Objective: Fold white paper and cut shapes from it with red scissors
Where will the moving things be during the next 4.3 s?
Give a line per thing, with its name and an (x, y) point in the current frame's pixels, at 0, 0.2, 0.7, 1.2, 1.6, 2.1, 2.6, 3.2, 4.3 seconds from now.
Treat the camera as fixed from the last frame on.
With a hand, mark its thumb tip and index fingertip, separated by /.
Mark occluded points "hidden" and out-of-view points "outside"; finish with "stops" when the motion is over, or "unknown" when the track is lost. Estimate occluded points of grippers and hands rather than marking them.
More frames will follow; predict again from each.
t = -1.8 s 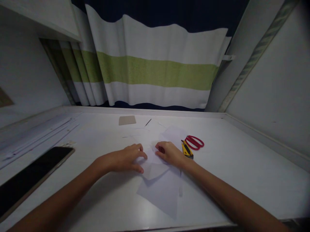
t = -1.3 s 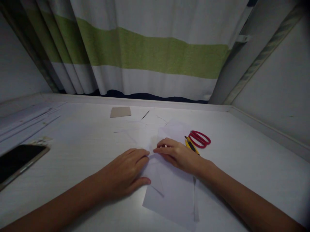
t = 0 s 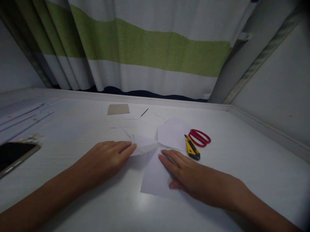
white paper pinwheel piece: (143, 147) (144, 138) (146, 134) (145, 145) (149, 151) (156, 192) (146, 156) (147, 160) (148, 169)
flat white paper sheet: (160, 175) (156, 167) (145, 158) (90, 134) (93, 137) stops
folded white paper sheet: (172, 133) (172, 133) (172, 133) (172, 133) (167, 122) (106, 109) (93, 125) stops
left hand: (125, 154)/(136, 150) (125, 153)/(136, 144) (122, 156)/(134, 147) (124, 165)/(133, 154) (123, 174)/(133, 161) (108, 215)/(136, 186) (117, 181)/(132, 163) (133, 172)/(141, 167) (133, 182)/(142, 167)
right hand: (170, 186)/(158, 159) (169, 168)/(157, 152) (140, 162)/(140, 145) (87, 135)/(86, 131) (164, 131)/(169, 120) (128, 117)/(117, 109) (126, 115)/(123, 111) (155, 149)/(153, 143) (153, 155)/(147, 155)

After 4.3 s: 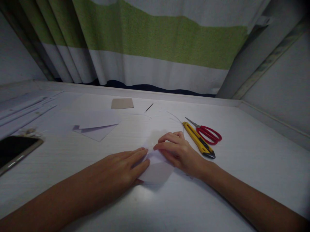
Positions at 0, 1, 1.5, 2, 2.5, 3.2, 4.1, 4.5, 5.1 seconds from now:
white paper pinwheel piece: (157, 168) (155, 177) (159, 171) (160, 167) (160, 166) (160, 167) stops
left hand: (142, 181)/(150, 165) (133, 196)/(151, 168) (146, 204)/(154, 167) (146, 193)/(153, 167) (152, 197)/(154, 169) (152, 200)/(154, 169) (151, 197)/(155, 171) (147, 197)/(156, 171) (147, 181)/(155, 168)
right hand: (162, 152)/(155, 152) (162, 160)/(155, 163) (168, 149)/(161, 147) (168, 151)/(168, 146) (167, 149)/(168, 149) (167, 147)/(169, 151) (164, 162)/(158, 163) (163, 163)/(155, 165) (162, 164)/(156, 165)

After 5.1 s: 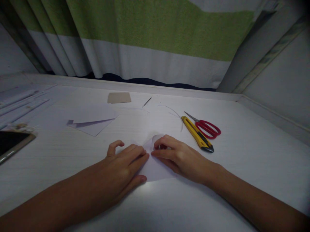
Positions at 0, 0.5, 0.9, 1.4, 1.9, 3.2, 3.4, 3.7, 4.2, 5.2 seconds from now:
white paper pinwheel piece: (155, 163) (154, 159) (157, 156) (157, 153) (158, 154) (156, 156) stops
left hand: (143, 176)/(152, 163) (153, 182)/(152, 165) (160, 179)/(156, 163) (160, 172)/(155, 161) (157, 173)/(156, 165) (157, 173)/(156, 163) (156, 173)/(156, 162) (157, 174)/(156, 160) (154, 175)/(156, 156) (154, 173)/(155, 157)
right hand: (159, 158)/(153, 160) (159, 153)/(151, 153) (172, 140)/(168, 133) (173, 143)/(172, 140) (172, 146)/(171, 141) (167, 152)/(165, 149) (166, 151)/(163, 149) (164, 155)/(159, 145) (166, 149)/(155, 142) (166, 155)/(158, 153)

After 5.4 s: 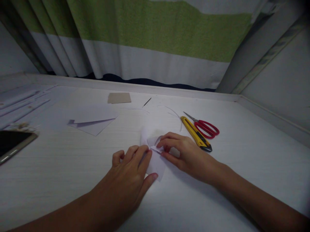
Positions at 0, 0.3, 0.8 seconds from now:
white paper pinwheel piece: (155, 156) (155, 157) (146, 149)
left hand: (153, 172)/(154, 157) (154, 173)/(155, 157) (152, 179)/(151, 158)
right hand: (165, 153)/(158, 151) (164, 155)/(156, 155) (158, 157)/(144, 152)

